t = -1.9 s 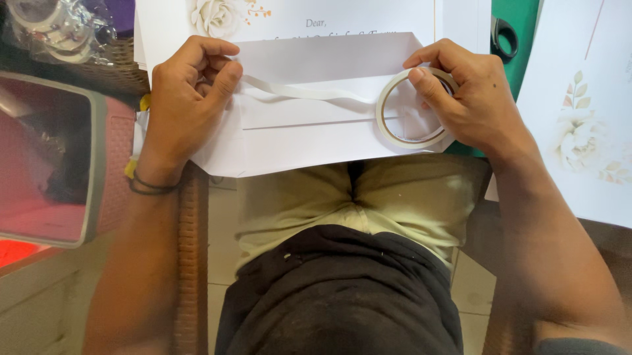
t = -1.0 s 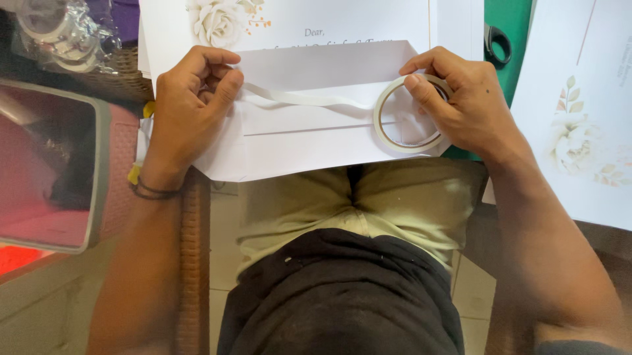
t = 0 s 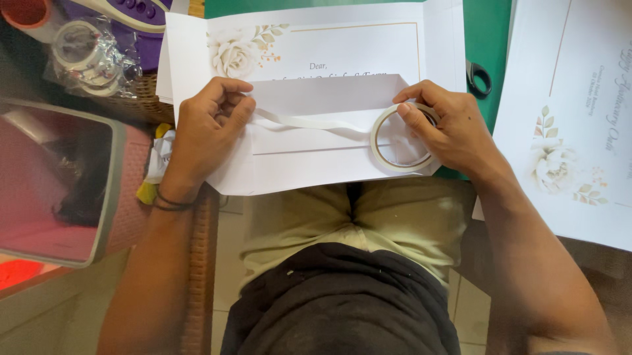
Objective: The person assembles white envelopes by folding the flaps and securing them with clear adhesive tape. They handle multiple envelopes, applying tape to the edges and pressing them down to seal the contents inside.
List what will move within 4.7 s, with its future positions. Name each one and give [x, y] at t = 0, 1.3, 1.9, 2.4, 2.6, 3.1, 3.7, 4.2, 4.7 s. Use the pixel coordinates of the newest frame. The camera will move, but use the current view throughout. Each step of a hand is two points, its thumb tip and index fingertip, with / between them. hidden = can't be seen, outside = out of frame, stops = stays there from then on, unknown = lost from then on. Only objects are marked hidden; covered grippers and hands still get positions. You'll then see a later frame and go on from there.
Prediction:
roll of white adhesive tape: [405, 138] [430, 150] [427, 113] [448, 114] [473, 113] [477, 112] [411, 116] [435, 85] [424, 80]
white floral envelope with open flaps: [319, 99] [322, 100] [322, 102] [316, 102] [314, 102] [321, 106] [320, 116] stops
left hand: [251, 103]/[250, 91] [255, 115]/[252, 109] [238, 97]/[231, 87] [242, 99]/[212, 88] [239, 105]/[209, 89] [342, 89]/[339, 87] [392, 71]/[394, 67] [409, 110]/[390, 77] [410, 81]/[387, 82]
right hand: [401, 106]/[400, 104] [417, 115]/[417, 125] [434, 75]/[425, 74] [444, 83]/[433, 80] [465, 86]/[454, 82] [464, 84]/[452, 71] [402, 141]/[418, 116] [469, 94]/[451, 107] [472, 91]/[445, 105]

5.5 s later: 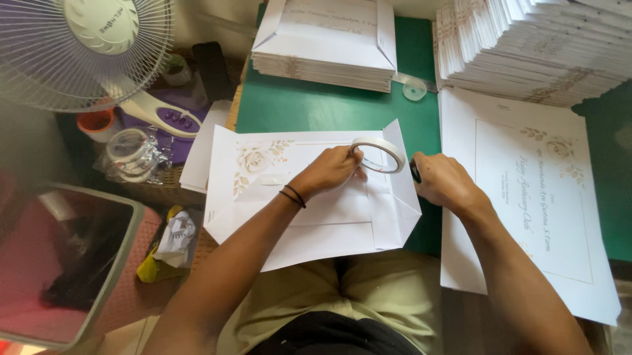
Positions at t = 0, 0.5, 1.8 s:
roll of white adhesive tape: [377, 155] [379, 153] [392, 182]
white floral envelope with open flaps: [312, 198] [309, 195] [336, 184]
black-handled scissors: [416, 172] [451, 205] [429, 148]
left hand: [360, 151]/[360, 167] [364, 154]/[362, 173] [373, 220]/[375, 201]
right hand: [416, 181]/[417, 167] [446, 216]/[441, 194] [430, 172]/[429, 163]

